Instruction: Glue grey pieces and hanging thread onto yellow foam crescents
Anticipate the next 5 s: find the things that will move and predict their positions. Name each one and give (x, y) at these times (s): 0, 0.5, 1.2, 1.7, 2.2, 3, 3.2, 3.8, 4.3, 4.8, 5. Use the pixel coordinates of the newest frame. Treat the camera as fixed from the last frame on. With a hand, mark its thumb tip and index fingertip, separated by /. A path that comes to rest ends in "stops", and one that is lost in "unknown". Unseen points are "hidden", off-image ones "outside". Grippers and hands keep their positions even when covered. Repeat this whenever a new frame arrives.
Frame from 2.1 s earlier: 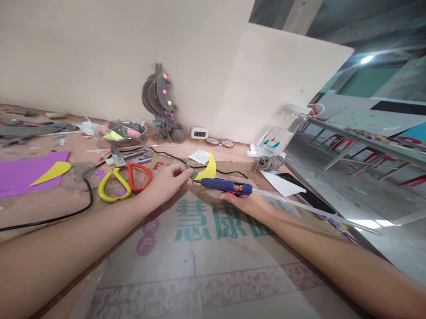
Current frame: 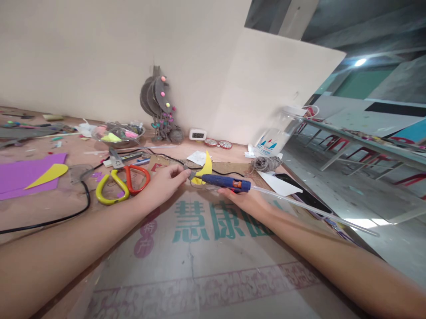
blue hot glue gun: (226, 183) (227, 181) (227, 181) (250, 158) (221, 142) (202, 144) (208, 138) (214, 145) stops
yellow foam crescent with grey piece: (206, 168) (205, 168) (204, 171) (210, 174) (211, 176) (212, 179) (212, 178) (210, 173) (206, 167) (206, 170) (204, 166)
length of grey twine: hidden hidden hidden hidden (247, 182) (247, 182) (247, 182) (247, 182) (247, 182) (187, 227) (186, 213)
right hand: (218, 188)/(223, 189) (219, 187)/(223, 187) (219, 186)/(223, 187) (244, 162)/(239, 177) (219, 147)/(222, 149) (201, 147)/(201, 149) (209, 142)/(209, 143) (217, 155)/(224, 150) (204, 189)/(202, 184) (199, 249)/(196, 225) (204, 206)/(207, 205)

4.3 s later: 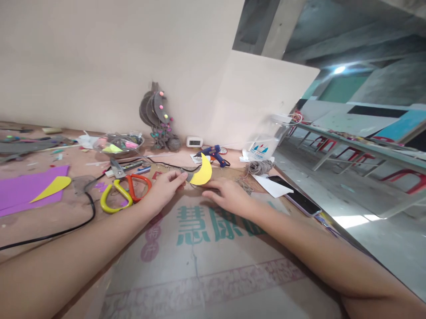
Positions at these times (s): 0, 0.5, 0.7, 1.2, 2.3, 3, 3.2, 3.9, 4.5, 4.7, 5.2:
yellow foam crescent with grey piece: (204, 174) (205, 176) (203, 173) (197, 164) (208, 175) (204, 170) (202, 169) (204, 179) (204, 186) (205, 187) (208, 188)
length of grey twine: (244, 185) (191, 228) (189, 216) (187, 211) (191, 196) (197, 193) (197, 193) (209, 206) (210, 208) (213, 208) (220, 193)
left hand: (188, 173)/(183, 186) (189, 175)/(183, 187) (188, 173)/(183, 184) (182, 168)/(181, 177) (190, 176)/(187, 182) (193, 178)/(191, 179) (193, 180)/(191, 179) (202, 199)/(202, 187) (199, 197)/(200, 191) (199, 197)/(199, 191) (196, 193)/(197, 190)
right hand: (204, 194)/(201, 189) (202, 249)/(198, 228) (205, 209)/(207, 209) (200, 224)/(201, 222) (195, 204)/(189, 199) (198, 195)/(194, 189) (197, 197)/(193, 195) (207, 188)/(203, 193) (208, 185)/(205, 192) (209, 182)/(209, 190) (213, 173)/(214, 178)

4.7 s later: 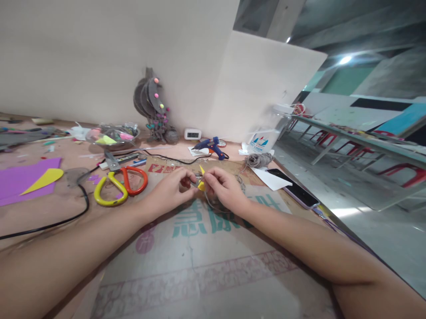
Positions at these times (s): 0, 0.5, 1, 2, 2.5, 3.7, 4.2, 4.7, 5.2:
yellow foam crescent with grey piece: (202, 179) (205, 180) (205, 184) (200, 186) (201, 187) (202, 186) (204, 191) (206, 195) (202, 173)
length of grey twine: (209, 200) (217, 185) (213, 184) (223, 191) (221, 193) (239, 178) stops
left hand: (195, 189)/(196, 184) (192, 185)/(194, 183) (188, 178)/(194, 173) (188, 171)/(192, 170) (190, 171)/(193, 171) (187, 169)/(191, 170) (188, 172)/(193, 174) (190, 176)/(195, 178) (185, 166)/(188, 168)
right hand: (206, 174)/(206, 182) (210, 165)/(212, 171) (209, 171)/(207, 174) (213, 167)/(212, 171) (212, 166)/(214, 171) (205, 177)/(197, 169) (198, 184)/(197, 183) (198, 182)/(198, 184) (209, 169)/(206, 177)

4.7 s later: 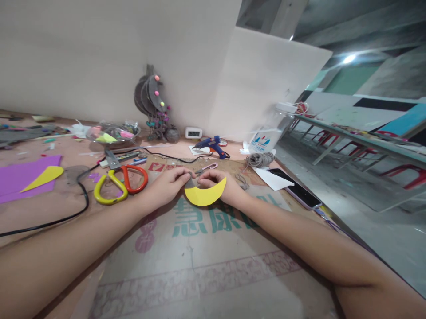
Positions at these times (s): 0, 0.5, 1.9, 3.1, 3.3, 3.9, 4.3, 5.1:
yellow foam crescent with grey piece: (206, 194) (203, 172) (210, 170) (209, 188) (209, 188) (206, 161) (204, 164) (207, 161)
left hand: (191, 175)/(195, 177) (186, 164)/(188, 167) (192, 172)/(189, 176) (194, 175)/(191, 182) (194, 175)/(191, 183) (191, 170)/(188, 174) (197, 179)/(195, 179) (194, 173)/(192, 170)
right hand: (199, 181)/(199, 183) (210, 168)/(207, 176) (204, 175)/(203, 180) (202, 176)/(201, 178) (202, 175)/(201, 177) (209, 168)/(208, 175) (205, 174)/(204, 181) (208, 170)/(208, 177)

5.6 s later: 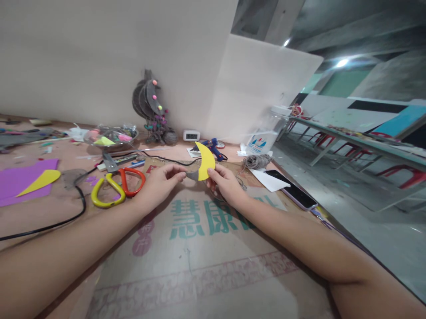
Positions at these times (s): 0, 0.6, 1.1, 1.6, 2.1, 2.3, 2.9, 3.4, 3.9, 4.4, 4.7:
yellow foam crescent with grey piece: (206, 162) (203, 163) (208, 170) (207, 168) (204, 171) (205, 176) (208, 185) (209, 185) (209, 186) (209, 180) (204, 165)
left hand: (186, 174)/(187, 172) (189, 174)/(188, 171) (192, 179)/(189, 183) (191, 177)/(188, 180) (186, 169)/(182, 178) (186, 171)/(182, 180) (190, 177)/(185, 186) (191, 178)/(185, 187) (192, 180)/(185, 189) (191, 176)/(187, 183) (190, 173)/(187, 177)
right hand: (207, 170)/(207, 177) (206, 170)/(207, 177) (203, 173)/(202, 172) (204, 173)/(203, 174) (199, 184)/(197, 170) (202, 186)/(194, 169) (199, 181)/(198, 181) (200, 178)/(199, 179) (199, 178)/(199, 178) (205, 179)/(199, 170) (208, 173)/(203, 176)

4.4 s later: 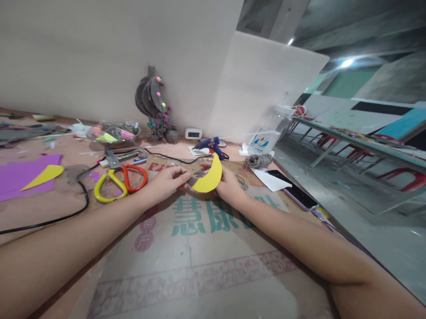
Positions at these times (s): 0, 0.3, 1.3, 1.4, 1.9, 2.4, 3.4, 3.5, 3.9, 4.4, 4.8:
yellow foam crescent with grey piece: (211, 178) (207, 164) (211, 166) (209, 166) (195, 154) (198, 156) (203, 161) (207, 163) (210, 167) (210, 167) (208, 164)
length of grey twine: (241, 182) (241, 182) (241, 182) (241, 182) (201, 178) (201, 179) (241, 182) stops
left hand: (194, 174)/(189, 181) (193, 171)/(189, 175) (196, 180)/(193, 185) (196, 179)/(193, 184) (189, 165)/(186, 172) (190, 167)/(188, 173) (194, 176)/(191, 178) (194, 178)/(192, 179) (195, 183)/(193, 184) (196, 183)/(193, 184) (194, 178)/(192, 179)
right hand: (207, 177)/(201, 168) (210, 171)/(206, 174) (200, 180)/(198, 179) (201, 177)/(198, 176) (204, 172)/(201, 175) (204, 173)/(201, 178) (202, 176)/(201, 181) (201, 179)/(200, 181) (199, 181)/(201, 184) (200, 181)/(200, 183) (201, 178)/(200, 177)

